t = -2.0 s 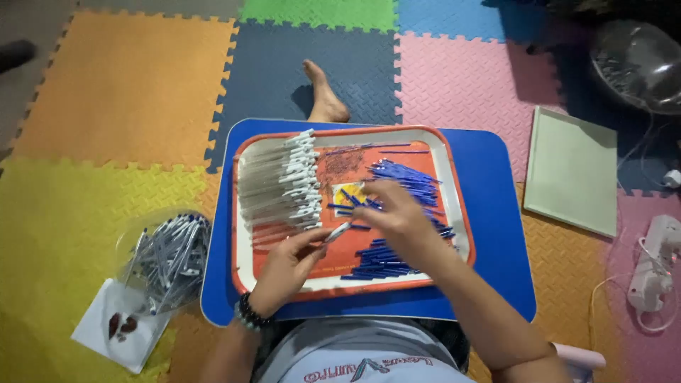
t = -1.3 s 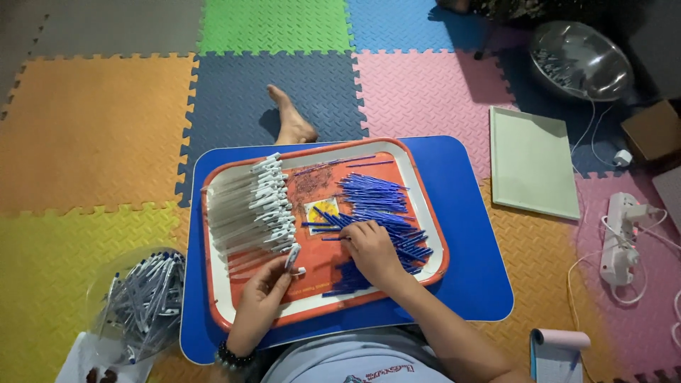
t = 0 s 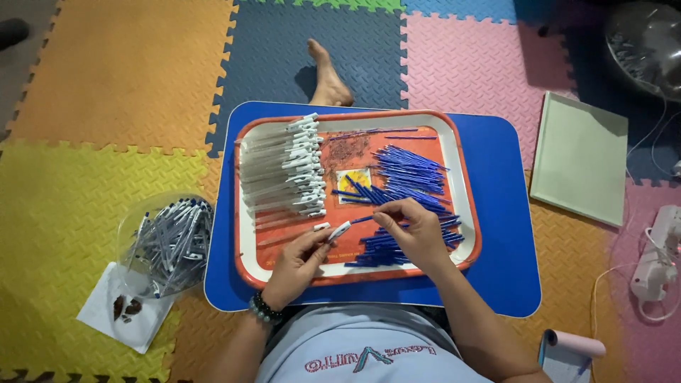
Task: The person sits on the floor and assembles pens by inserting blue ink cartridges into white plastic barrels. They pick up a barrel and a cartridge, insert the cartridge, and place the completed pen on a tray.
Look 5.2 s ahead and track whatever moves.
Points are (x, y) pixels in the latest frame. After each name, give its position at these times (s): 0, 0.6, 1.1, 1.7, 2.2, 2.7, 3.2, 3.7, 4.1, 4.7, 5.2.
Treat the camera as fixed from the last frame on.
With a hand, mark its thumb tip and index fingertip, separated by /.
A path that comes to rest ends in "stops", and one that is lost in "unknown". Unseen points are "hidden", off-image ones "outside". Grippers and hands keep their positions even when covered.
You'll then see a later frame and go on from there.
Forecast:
clear pen barrel with white clip: (327, 242) (331, 242) (334, 241) (334, 244) (335, 244) (324, 237) (150, 245) hidden hidden hidden hidden
clear pen barrel with white clip: (298, 233) (298, 233) (298, 233) (298, 233) (298, 233) (298, 233) (298, 233) (301, 238) (333, 238) (336, 240) (329, 237)
left hand: (330, 245)/(337, 228) (334, 245)/(339, 233) (333, 247)/(337, 239) (334, 248)/(337, 240) (334, 251)/(339, 244) (324, 247)/(329, 236) (181, 229)/(169, 217) (293, 248)/(302, 235) (328, 244)/(336, 233) stops
right hand: (375, 215)/(376, 212) (362, 212)/(371, 222) (369, 222)/(367, 217) (360, 222)/(366, 232) (360, 220)/(368, 237) (365, 209)/(371, 226) (353, 186)/(358, 186) (350, 205)/(354, 200) (358, 211)/(360, 203) (359, 219)/(354, 215) (442, 200)/(445, 199)

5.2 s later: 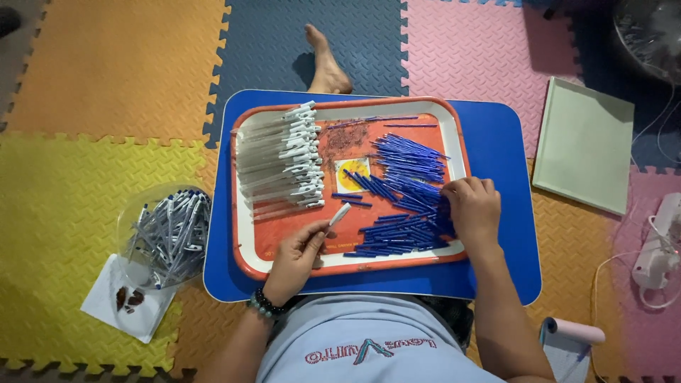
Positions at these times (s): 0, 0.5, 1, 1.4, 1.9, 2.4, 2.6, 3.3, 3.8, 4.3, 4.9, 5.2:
clear pen barrel with white clip: (328, 228) (329, 227) (338, 236) (335, 233) (330, 231) (326, 225) (329, 226) (337, 233) (337, 236) (336, 236) (337, 235) (224, 230)
short blue pen tube: (358, 203) (358, 203) (358, 203) (358, 203) (358, 203) (361, 201) (364, 203) (372, 207) hidden hidden hidden hidden
left hand: (323, 232)/(330, 223) (323, 234)/(331, 222) (332, 240)/(342, 229) (328, 238)/(338, 228) (323, 240)/(334, 226) (320, 235)/(331, 224) (322, 237)/(332, 223) (329, 243)/(339, 229) (331, 244)/(339, 230) (329, 245)/(339, 231) (329, 244)/(339, 232) (240, 229)/(242, 206)
right hand: (443, 190)/(446, 188) (414, 200)/(414, 200) (419, 195)/(413, 195) (421, 192)/(415, 193) (372, 199)/(366, 186) (373, 204)/(370, 200) (378, 208)/(375, 200) (381, 201)/(377, 198) (366, 212)/(361, 213) (363, 213)/(361, 218) (363, 212)/(360, 216) (363, 187)/(360, 176)

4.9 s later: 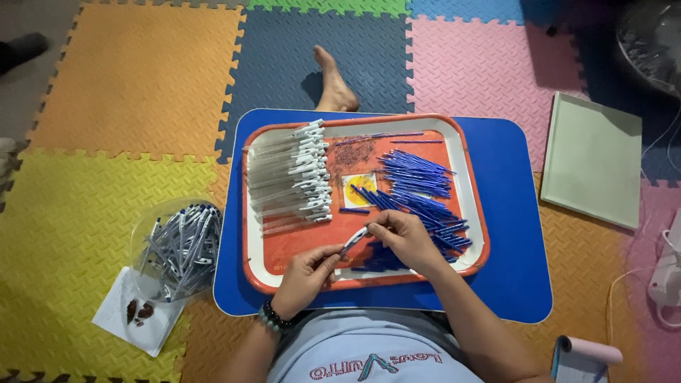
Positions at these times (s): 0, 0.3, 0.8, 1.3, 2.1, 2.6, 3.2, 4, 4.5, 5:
clear pen barrel with white clip: (344, 250) (234, 244) hidden hidden hidden hidden hidden hidden hidden hidden
clear pen barrel with white clip: hidden hidden hidden (306, 232) (325, 232) (314, 230) (330, 242) (356, 231) (335, 235) (333, 244)
left hand: (336, 259)/(346, 247) (250, 243)/(252, 220) (255, 236)/(258, 221) (301, 243)/(305, 227) (319, 245)/(323, 229) (315, 242)/(317, 226) (346, 248)/(343, 241) (364, 240)/(363, 231) (335, 241)/(342, 226) (335, 249)/(343, 232)
right hand: (369, 227)/(367, 231) (369, 203)/(367, 191) (342, 180)/(351, 180) (355, 188)/(359, 189) (365, 213)/(361, 199) (365, 222)/(360, 206) (352, 245)/(348, 237) (412, 210)/(409, 203) (408, 215)/(402, 200) (369, 238)/(361, 225)

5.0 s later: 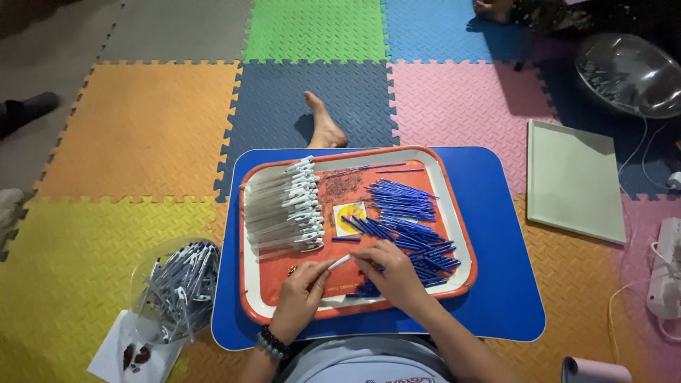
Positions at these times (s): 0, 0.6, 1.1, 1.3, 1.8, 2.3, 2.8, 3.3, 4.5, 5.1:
clear pen barrel with white clip: (326, 270) (327, 271) (329, 273) (329, 273) (327, 273) (301, 263) (317, 273) (320, 270) (326, 275) (330, 276)
short blue pen tube: (347, 239) (347, 239) (347, 239) (347, 239) (347, 239) (346, 240) (343, 256) (350, 250) (356, 254) (360, 252)
left hand: (328, 275)/(334, 258) (328, 277)/(334, 259) (330, 278)/(337, 265) (330, 278)/(335, 265) (328, 279)/(336, 263) (302, 267)/(306, 253) (321, 275)/(326, 262) (321, 275)/(326, 264) (331, 279)/(331, 267) (324, 285)/(333, 275)
right hand: (359, 262)/(351, 250) (359, 266)/(353, 257) (360, 266)/(356, 261) (362, 265)/(356, 258) (355, 261)/(353, 254) (353, 243)/(352, 232) (353, 258)/(344, 252) (363, 254)/(358, 245) (357, 249)/(358, 252) (364, 249)/(362, 246)

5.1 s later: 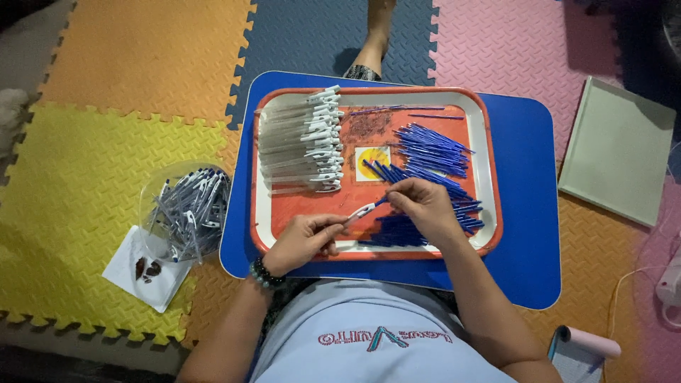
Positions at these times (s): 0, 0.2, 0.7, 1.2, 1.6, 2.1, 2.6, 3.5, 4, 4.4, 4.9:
clear pen barrel with white clip: (347, 220) (334, 215) (327, 203) (336, 211) (339, 215) (342, 220) (339, 217) (344, 221) (346, 220) (345, 220) (293, 206)
short blue pen tube: (384, 199) (396, 190) (390, 195) (390, 195) (390, 195) (390, 195) (385, 192) (386, 203) (381, 207) hidden hidden
thin blue ink cartridge: hidden hidden hidden (422, 177) (393, 191) (382, 193) hidden hidden hidden hidden hidden
left hand: (340, 228)/(349, 219) (330, 224)/(336, 214) (329, 203)/(334, 191) (335, 215)/(339, 204) (342, 221)/(348, 208) (343, 225)/(352, 215) (340, 221)/(347, 210) (342, 226)/(350, 216) (342, 226)/(349, 217) (342, 226)/(349, 216) (291, 215)/(298, 206)
right hand: (388, 196)/(386, 193) (407, 184)/(407, 179) (454, 169)/(456, 165) (440, 173)/(440, 174) (427, 182)/(426, 183) (396, 178)/(394, 173) (395, 194)/(393, 188) (391, 200)/(393, 195) (381, 204)/(380, 201) (375, 206)/(376, 206) (360, 200)/(358, 193)

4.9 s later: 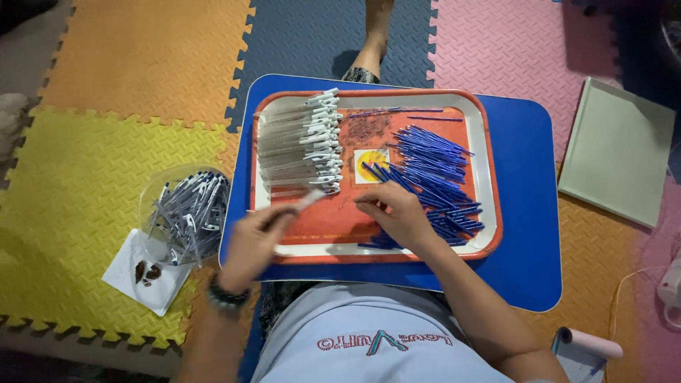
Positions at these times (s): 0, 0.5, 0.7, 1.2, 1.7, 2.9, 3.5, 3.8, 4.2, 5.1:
clear pen barrel with white clip: hidden (306, 192) (308, 192) (334, 214) (342, 217) (343, 209) (347, 219) (337, 212) (339, 208) (348, 219)
thin blue ink cartridge: hidden hidden hidden hidden hidden (400, 192) (386, 200) hidden hidden hidden
short blue pen tube: hidden hidden hidden hidden hidden (376, 172) (376, 172) (375, 173) (376, 182) (387, 199)
left hand: (290, 220)/(298, 211) (265, 201)/(271, 196) (303, 202)/(303, 188) (329, 218)/(337, 214) (335, 220)/(344, 217) (336, 217)/(344, 211) (341, 222)/(349, 217) (331, 217)/(339, 211) (331, 215)/(339, 208) (342, 223)/(350, 218)
right hand: (359, 204)/(357, 197) (348, 204)/(351, 203) (370, 203)/(366, 201) (380, 197)/(379, 195) (379, 203)/(377, 202) (430, 193)/(427, 190) (394, 198)/(392, 191) (372, 177)/(374, 172) (377, 186)/(378, 181) (396, 191)/(398, 184)

